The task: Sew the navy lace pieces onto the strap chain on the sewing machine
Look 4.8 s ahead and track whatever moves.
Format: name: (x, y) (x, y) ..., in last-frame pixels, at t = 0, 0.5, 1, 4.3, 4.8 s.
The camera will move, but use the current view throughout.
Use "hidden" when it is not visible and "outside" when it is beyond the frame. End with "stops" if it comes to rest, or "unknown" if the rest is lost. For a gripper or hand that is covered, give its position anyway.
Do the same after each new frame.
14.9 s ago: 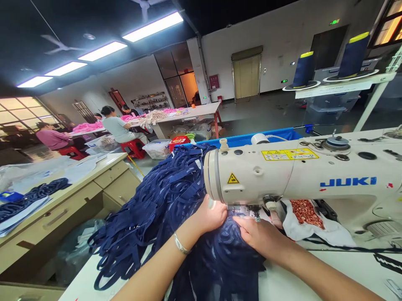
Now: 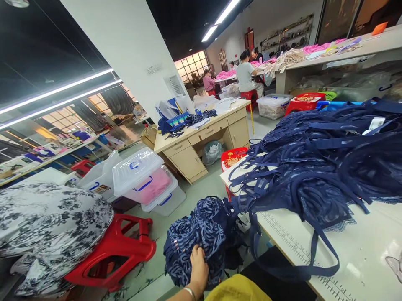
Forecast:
navy lace bra piece: (201, 234) (246, 247) outside outside outside

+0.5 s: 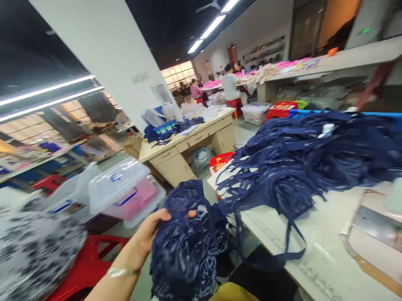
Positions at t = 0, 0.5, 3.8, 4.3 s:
navy lace bra piece: (232, 249) (366, 262) (362, 262) (360, 263)

